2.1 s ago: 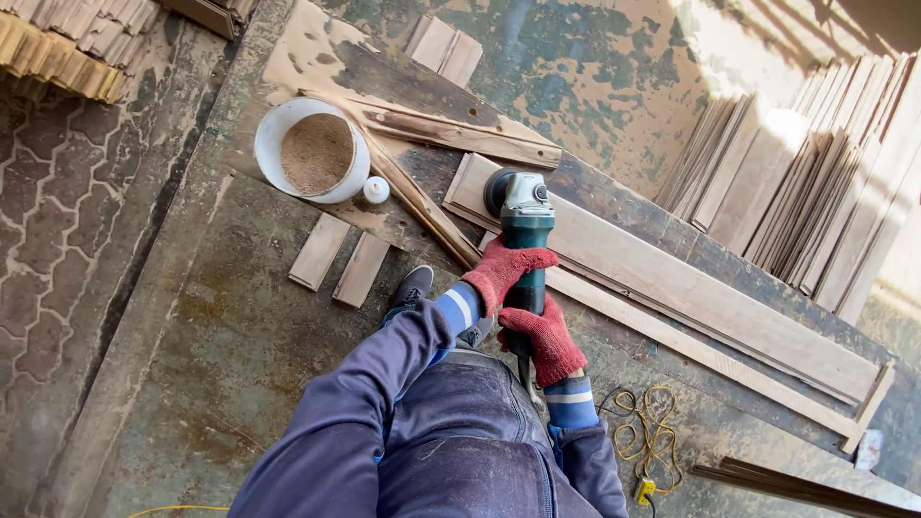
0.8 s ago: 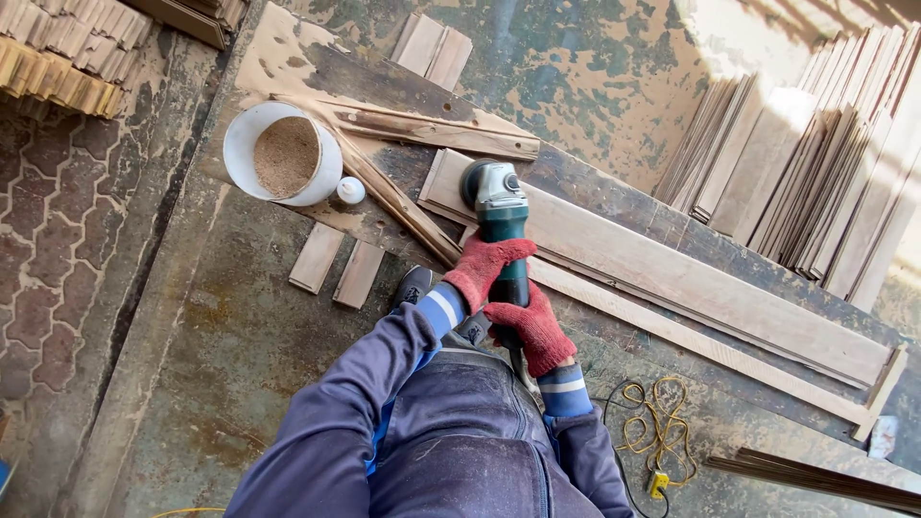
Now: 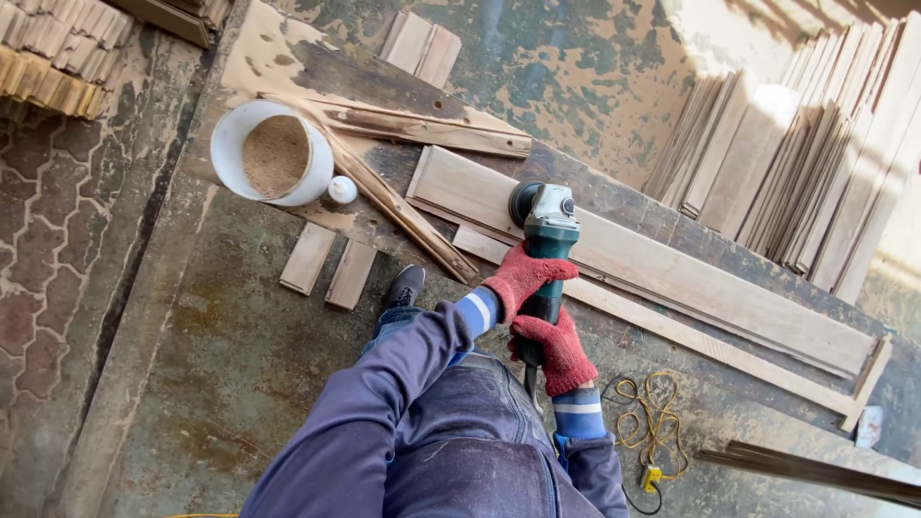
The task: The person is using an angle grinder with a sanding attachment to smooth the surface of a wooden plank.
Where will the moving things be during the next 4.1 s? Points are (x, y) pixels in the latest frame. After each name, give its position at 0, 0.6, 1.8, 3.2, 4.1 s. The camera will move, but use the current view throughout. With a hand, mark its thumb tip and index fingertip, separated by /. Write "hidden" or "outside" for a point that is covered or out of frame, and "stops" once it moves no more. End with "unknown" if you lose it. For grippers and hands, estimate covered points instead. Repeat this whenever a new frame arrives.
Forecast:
teal angle grinder: (548, 249) (480, 221) (548, 244) (626, 283) (499, 257)
left hand: (580, 271)/(557, 263) (503, 227)/(498, 233) (581, 274)/(561, 267) (651, 316)/(626, 291) (531, 278)/(510, 269)
right hand: (515, 323)/(526, 313) (460, 301)/(473, 289) (515, 320)/(526, 309) (576, 344)/(583, 335) (471, 336)/(484, 323)

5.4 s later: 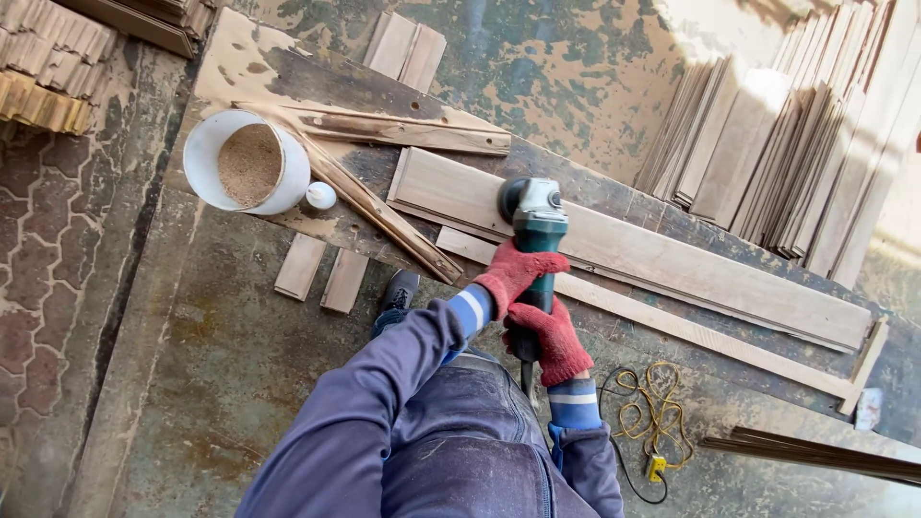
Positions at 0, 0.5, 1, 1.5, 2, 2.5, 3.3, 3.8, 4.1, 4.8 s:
teal angle grinder: (538, 242) (523, 240) (491, 236) (528, 239) (559, 243) (573, 254) (456, 239) (482, 239) (449, 234) (599, 278)
left hand: (566, 260)/(544, 251) (560, 260)/(535, 255) (523, 249)/(501, 242) (556, 259)/(540, 256) (581, 261)/(560, 245) (600, 278)/(577, 262) (483, 255)/(472, 243) (490, 239)/(492, 247) (476, 249)/(467, 240) (621, 311)/(599, 282)
right hand: (508, 309)/(519, 301) (497, 312)/(509, 303) (474, 308)/(488, 300) (499, 305)/(510, 300) (529, 307)/(539, 302) (535, 317)/(542, 308) (445, 314)/(461, 300) (462, 315)/(478, 305) (445, 307)/(460, 290) (552, 334)/(559, 324)

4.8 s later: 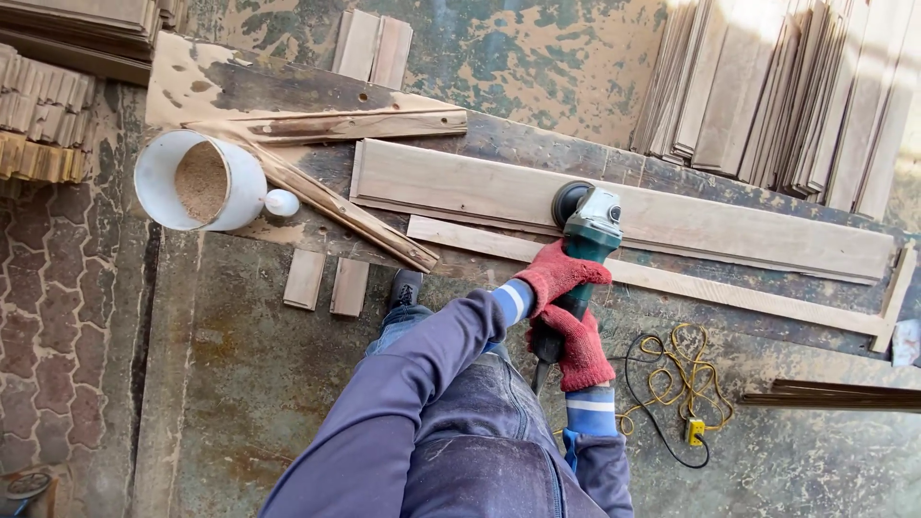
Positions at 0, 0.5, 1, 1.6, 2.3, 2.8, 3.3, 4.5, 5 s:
teal angle grinder: (586, 250) (532, 248) (531, 247) (478, 246) (600, 255) (489, 217) (504, 208) (509, 210) (609, 234)
left hand: (613, 282)/(589, 255) (559, 271)/(535, 252) (558, 272)/(538, 254) (502, 271)/(505, 257) (629, 285)/(601, 257) (521, 233)/(499, 222) (535, 230)/(518, 220) (542, 221)/(518, 212) (637, 258)/(609, 240)
right hand: (542, 315)/(549, 304) (498, 321)/(509, 308) (496, 322)/(509, 310) (470, 321)/(484, 305) (558, 318)/(563, 308) (471, 294)/(485, 280) (487, 283)/(499, 271) (504, 287)/(515, 270) (573, 301)/(577, 291)

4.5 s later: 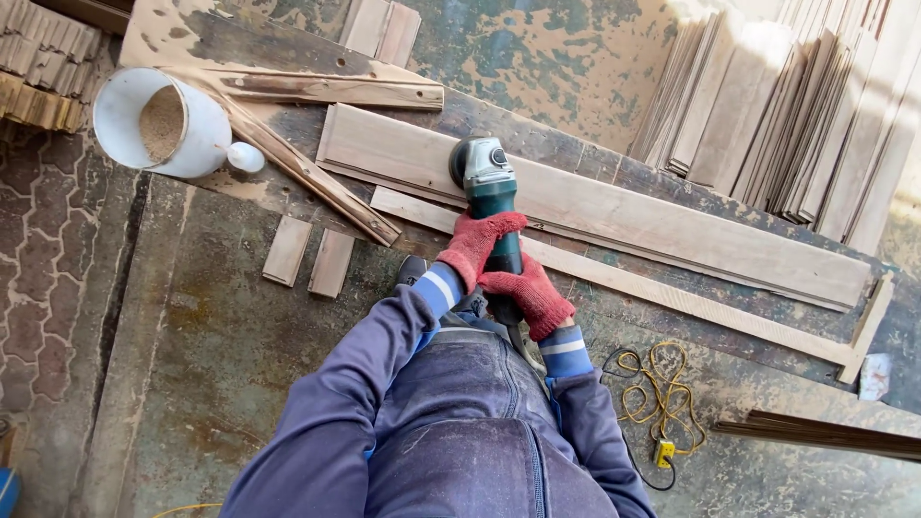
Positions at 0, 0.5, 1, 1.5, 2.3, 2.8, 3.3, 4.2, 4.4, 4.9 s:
teal angle grinder: (494, 207) (591, 242) (494, 219) (587, 232) (575, 230) (531, 209) (434, 192) (542, 223) (484, 199) (516, 209)
left hand: (526, 222)/(505, 212) (616, 269)/(592, 250) (527, 239)/(508, 236) (612, 256)/(588, 237) (609, 250)/(583, 238) (564, 228)/(541, 217) (465, 211)/(461, 207) (571, 244)/(551, 227) (514, 216)/(495, 204) (549, 227)/(528, 215)
right hand: (479, 282)/(493, 267) (547, 303)/(553, 295) (479, 289)/(492, 276) (544, 295)/(550, 286) (545, 296)/(551, 289) (508, 282)/(516, 272) (431, 267)/(446, 251) (504, 293)/(513, 280) (461, 272)/(473, 259) (492, 281)/(504, 270)

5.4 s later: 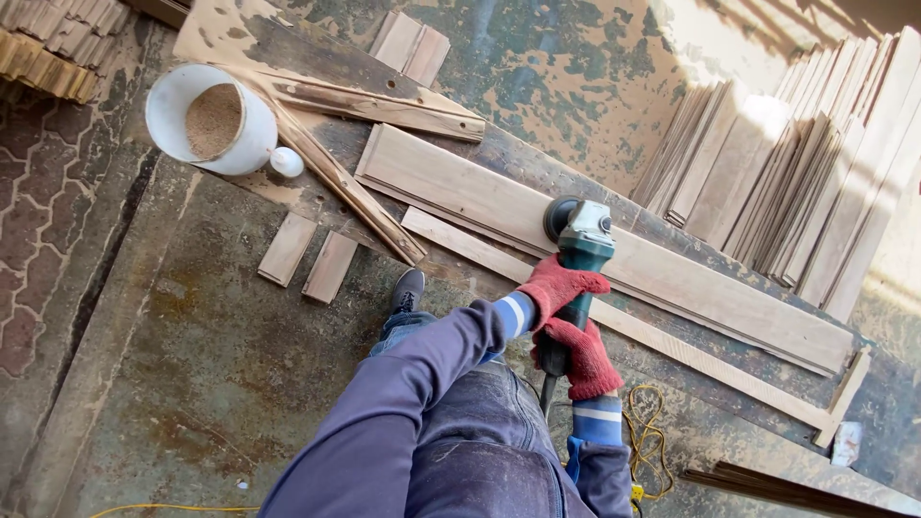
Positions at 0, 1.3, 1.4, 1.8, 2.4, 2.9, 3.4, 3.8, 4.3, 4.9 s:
teal angle grinder: (581, 263) (547, 242) (532, 235) (449, 210) (612, 289) (512, 258) (507, 254) (547, 283) (544, 267) (593, 288)
left hand: (606, 288)/(584, 269) (575, 270)/(554, 252) (562, 259)/(541, 243) (487, 224)/(467, 222) (629, 319)/(607, 294) (539, 279)/(518, 261) (536, 278)/(515, 260) (571, 311)/(550, 284) (572, 292)/(550, 272) (617, 316)/(593, 291)
right hand: (544, 327)/(547, 318) (504, 309)/(510, 300) (492, 302)/(501, 293) (439, 286)/(453, 275) (563, 343)/(566, 336) (477, 334)/(488, 314) (474, 329)/(489, 315) (503, 348)/(514, 333) (516, 332)/(528, 322) (554, 347)/(561, 335)

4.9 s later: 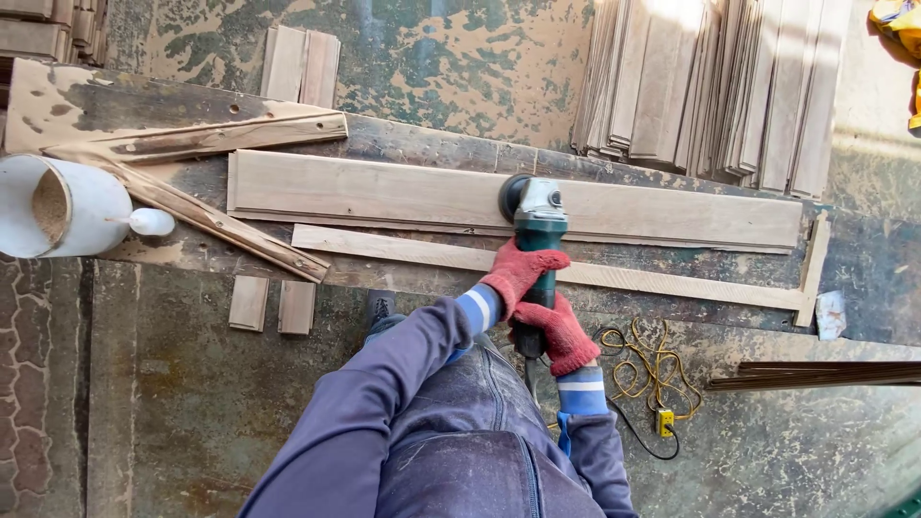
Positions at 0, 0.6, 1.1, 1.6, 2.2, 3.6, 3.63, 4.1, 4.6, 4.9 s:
teal angle grinder: (538, 242) (565, 240) (514, 249) (503, 254) (512, 239) (449, 225) (456, 225) (576, 246) (475, 240) (381, 224)
left hand: (569, 263)/(545, 244) (590, 266)/(567, 248) (551, 267)/(527, 252) (542, 269)/(517, 258) (545, 257)/(522, 241) (485, 234)/(464, 228) (491, 234)/(470, 227) (603, 275)/(574, 255) (509, 257)/(486, 243) (421, 232)/(404, 225)
right hand: (511, 314)/(520, 299) (529, 308)/(535, 295) (497, 322)/(507, 305) (490, 327)/(499, 309) (491, 315)/(501, 298) (443, 300)/(458, 281) (449, 301)/(464, 282) (538, 315)/(543, 303) (452, 320)/(465, 301) (378, 303)/(395, 281)

